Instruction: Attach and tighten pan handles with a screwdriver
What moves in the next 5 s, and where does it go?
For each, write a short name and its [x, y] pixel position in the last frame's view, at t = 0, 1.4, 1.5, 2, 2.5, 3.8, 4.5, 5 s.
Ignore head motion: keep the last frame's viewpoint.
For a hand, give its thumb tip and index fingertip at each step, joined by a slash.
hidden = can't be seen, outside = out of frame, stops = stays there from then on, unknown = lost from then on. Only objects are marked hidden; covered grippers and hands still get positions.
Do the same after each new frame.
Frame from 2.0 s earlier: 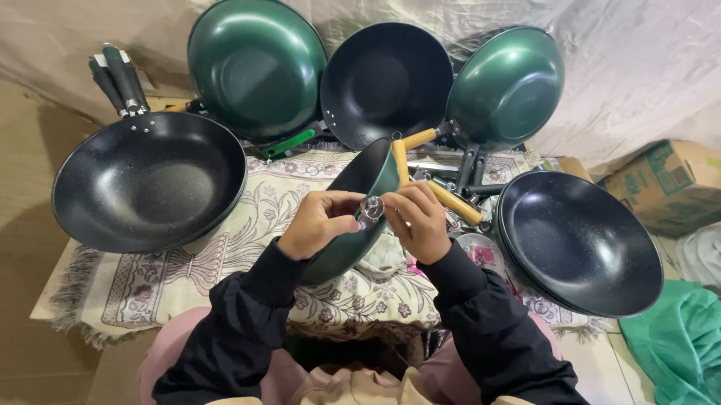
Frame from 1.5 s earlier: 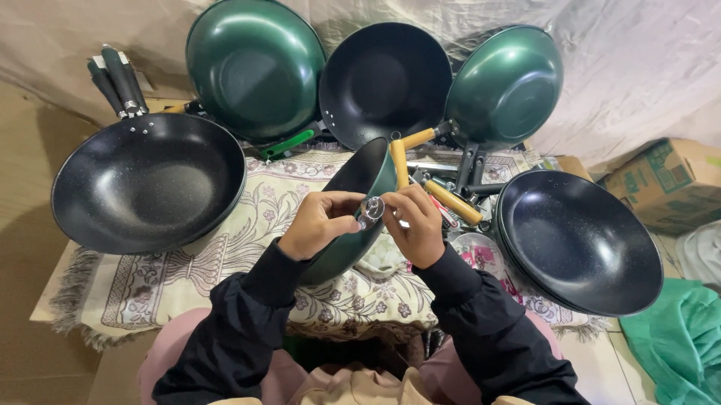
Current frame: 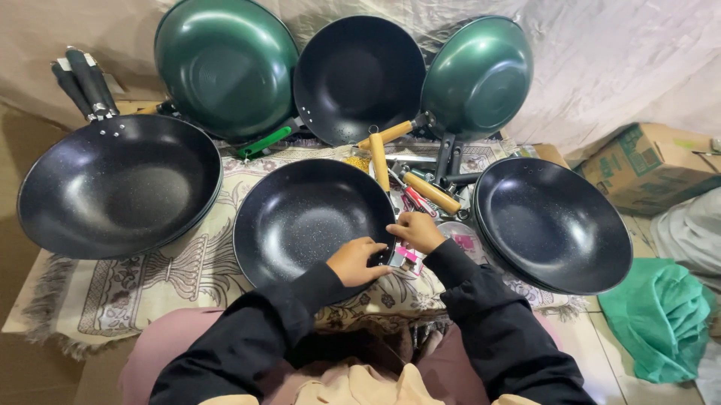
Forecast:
black wok with green exterior and metal handle bracket: [314, 228] [310, 255] [311, 254] [314, 253] [313, 250] [306, 222] stops
red and white striped screwdriver: [415, 197] [415, 197] [415, 197] [415, 197] [415, 197] [408, 194] [301, 200] [284, 180]
left hand: [389, 268]/[384, 247] [298, 189]/[296, 179] [287, 193]/[282, 183] [256, 200]/[257, 193] [254, 201]/[253, 195] [407, 189]/[396, 177] [326, 215]/[314, 205] [320, 215]/[310, 201]
right hand: [391, 224]/[398, 231] [379, 226]/[377, 198] [378, 222]/[379, 194] [375, 217]/[375, 197] [373, 208]/[374, 193] [402, 207]/[412, 193] [318, 238]/[324, 222] [313, 226]/[322, 218]

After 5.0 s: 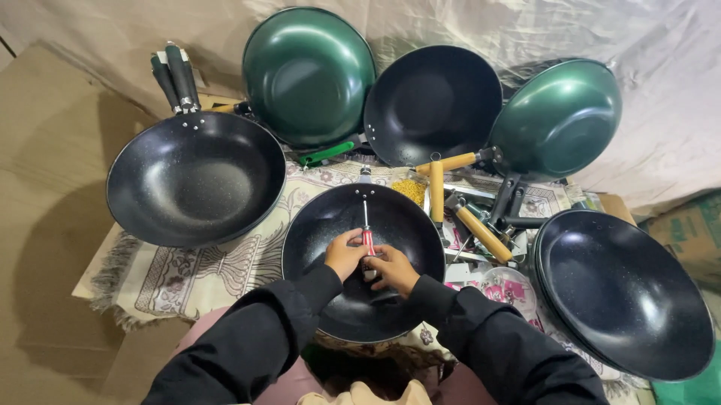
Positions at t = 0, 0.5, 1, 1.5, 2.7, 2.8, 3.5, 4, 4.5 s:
left hand: [368, 247]/[360, 230] [368, 249]/[361, 228] [369, 251]/[364, 226] [369, 252]/[363, 227] [376, 240]/[373, 238] [377, 239]/[374, 238] [375, 232]/[373, 245] stops
right hand: [362, 260]/[370, 251] [366, 258]/[367, 249] [369, 255]/[369, 247] [367, 256]/[368, 247] [368, 257]/[372, 240] stops

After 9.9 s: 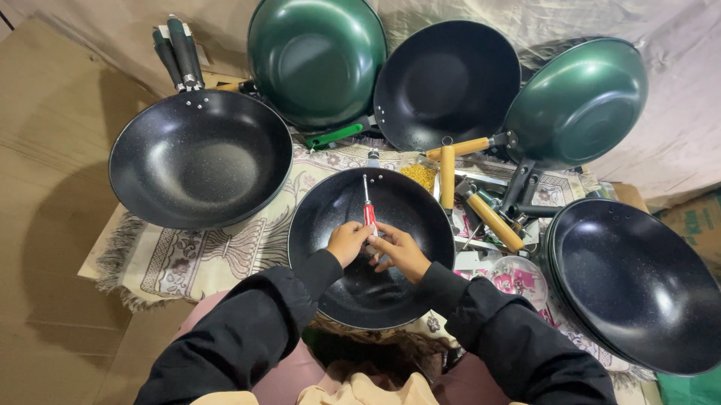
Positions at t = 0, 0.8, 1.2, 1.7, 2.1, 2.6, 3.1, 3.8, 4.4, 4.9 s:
left hand: [379, 227]/[371, 233] [374, 221]/[375, 235] [382, 217]/[378, 237] [380, 217]/[374, 234] [377, 215]/[377, 231] [375, 216]/[376, 231] [376, 218]/[374, 231] [382, 217]/[376, 233] [378, 212]/[380, 231] [377, 213]/[377, 230]

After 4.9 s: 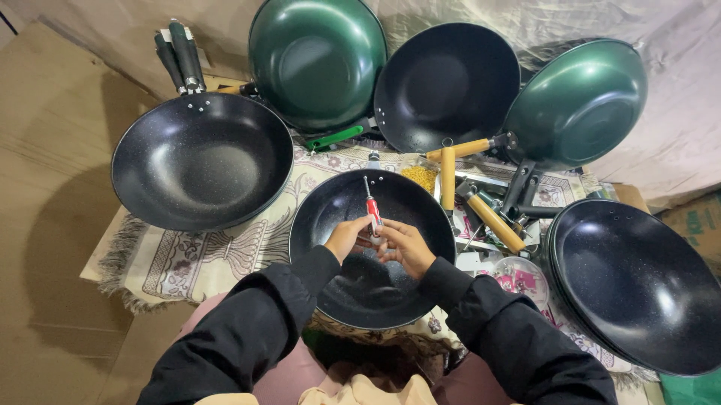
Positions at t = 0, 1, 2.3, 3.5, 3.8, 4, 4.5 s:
red and white striped screwdriver: [372, 209] [373, 211] [382, 212] [381, 222] stops
left hand: [376, 215]/[377, 232] [378, 216]/[378, 231] [384, 220]/[380, 229] [388, 236]/[382, 242] stops
right hand: [376, 227]/[373, 220] [373, 232]/[371, 223] [383, 232]/[380, 222] [381, 245]/[379, 233] stops

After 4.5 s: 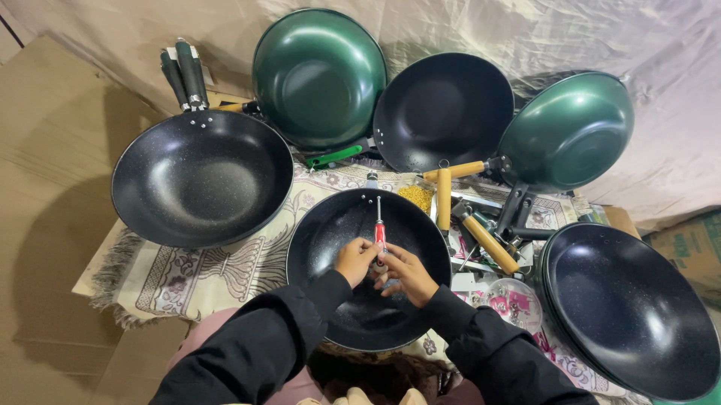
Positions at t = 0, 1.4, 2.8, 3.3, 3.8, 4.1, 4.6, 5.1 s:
left hand: [382, 246]/[377, 251] [390, 233]/[391, 250] stops
right hand: [379, 255]/[378, 244] [382, 243]/[381, 237] stops

